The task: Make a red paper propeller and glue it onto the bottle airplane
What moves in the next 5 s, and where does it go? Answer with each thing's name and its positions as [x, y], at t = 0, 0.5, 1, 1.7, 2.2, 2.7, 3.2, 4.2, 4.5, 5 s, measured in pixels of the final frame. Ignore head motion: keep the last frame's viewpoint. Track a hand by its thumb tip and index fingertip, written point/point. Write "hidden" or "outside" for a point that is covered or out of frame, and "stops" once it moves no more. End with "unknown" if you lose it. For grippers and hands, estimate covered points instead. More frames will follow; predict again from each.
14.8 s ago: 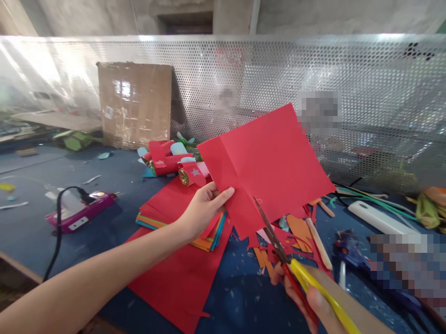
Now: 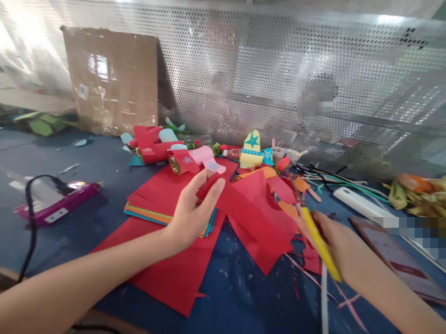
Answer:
scissors with yellow and red handles: [314, 236] [278, 224] [288, 218] stops
red paper strip: [245, 223] [256, 246] [263, 282] [273, 302] [273, 302] [273, 302] [273, 302] [274, 282] stops
teal pen: hidden hidden hidden hidden [311, 183] [303, 242] [303, 265] [304, 305] [305, 306] [305, 321]
left hand: [227, 184]/[223, 189] [253, 214]/[247, 230] [248, 221]/[247, 211] [261, 306]/[269, 278] [261, 299]/[276, 259] [274, 286]/[285, 254] [270, 276]/[271, 243] [268, 287]/[263, 291] [268, 287]/[260, 294] [269, 290]/[270, 288]
right hand: [298, 222]/[302, 232] [285, 227]/[278, 217] [276, 289]/[266, 286] [269, 189]/[270, 184] [303, 169]/[298, 171] [288, 238]/[285, 223] [287, 252]/[291, 259] [277, 301]/[284, 300] [276, 299]/[286, 306] [270, 305]/[281, 314]

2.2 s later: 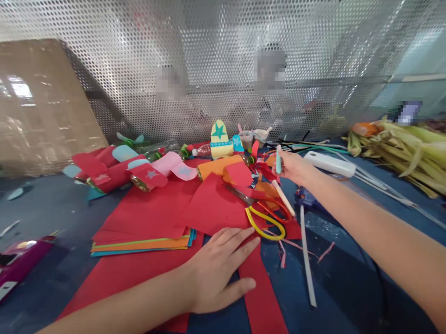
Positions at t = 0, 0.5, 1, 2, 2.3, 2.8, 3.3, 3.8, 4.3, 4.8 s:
red paper strip: [260, 291] [260, 291] [260, 291] [259, 268] [259, 268] [259, 266] [258, 265] [259, 265] [262, 273] [262, 273]
teal pen: [279, 161] [274, 223] [280, 244] [284, 281] [285, 282] [288, 294] [288, 293] [288, 298] [281, 288] [274, 216]
left hand: [252, 288]/[260, 244] [260, 272]/[266, 237] [254, 265]/[249, 234] [253, 277]/[252, 280] [253, 278]/[250, 284] [254, 279]/[257, 275] [255, 281]/[252, 283] [259, 291]/[255, 287] [261, 298]/[257, 260] [240, 266]/[253, 253]
right hand: [268, 150]/[265, 153] [260, 225]/[258, 210] [264, 237]/[270, 241] [261, 288]/[269, 283] [260, 287]/[271, 288] [257, 294]/[270, 296] [259, 290]/[271, 303] [259, 291]/[270, 302] [269, 292]/[276, 297] [269, 211]/[266, 216]

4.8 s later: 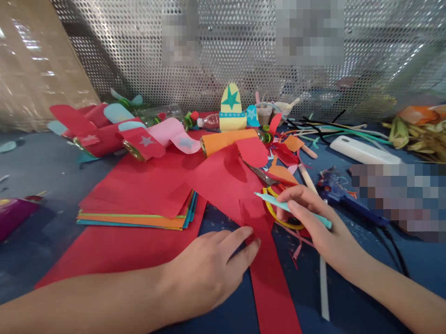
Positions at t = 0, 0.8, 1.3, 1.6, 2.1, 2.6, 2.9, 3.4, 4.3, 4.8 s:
teal pen: [293, 209] [284, 221] [284, 222] [285, 223] [284, 223] [284, 224] [284, 224] [284, 224] [284, 219] [294, 222]
right hand: [286, 202]/[282, 207] [278, 213]/[290, 226] [277, 215]/[289, 228] [277, 214]/[287, 226] [277, 215]/[289, 228] [277, 215]/[289, 228] [278, 214]/[292, 229] [278, 215]/[290, 228] [278, 214]/[286, 224] [288, 215]/[296, 227]

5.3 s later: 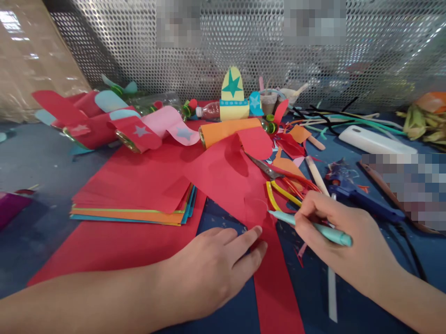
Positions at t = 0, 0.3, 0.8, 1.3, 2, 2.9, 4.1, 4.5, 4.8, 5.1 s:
red paper strip: [272, 273] [272, 273] [272, 273] [272, 273] [272, 273] [272, 269] [287, 277] [305, 246] [247, 214] [263, 265]
teal pen: [309, 226] [315, 226] [290, 224] [289, 229] [312, 220] [327, 208] [313, 199] [337, 183] [329, 182] [307, 195]
left hand: [246, 264]/[264, 248] [246, 264]/[265, 248] [246, 262]/[262, 248] [246, 263]/[263, 249] [244, 263]/[263, 248] [239, 257]/[258, 239] [251, 243]/[277, 226] [254, 226]/[261, 224] [251, 222]/[233, 215] [261, 249]/[237, 273]
right hand: [300, 215]/[316, 231] [302, 213]/[315, 232] [281, 219]/[291, 229] [282, 224]/[291, 237] [301, 208]/[316, 225] [318, 190]/[319, 207] [297, 195]/[287, 196] [322, 179]/[311, 176] [305, 183]/[310, 175] [284, 202]/[287, 193]

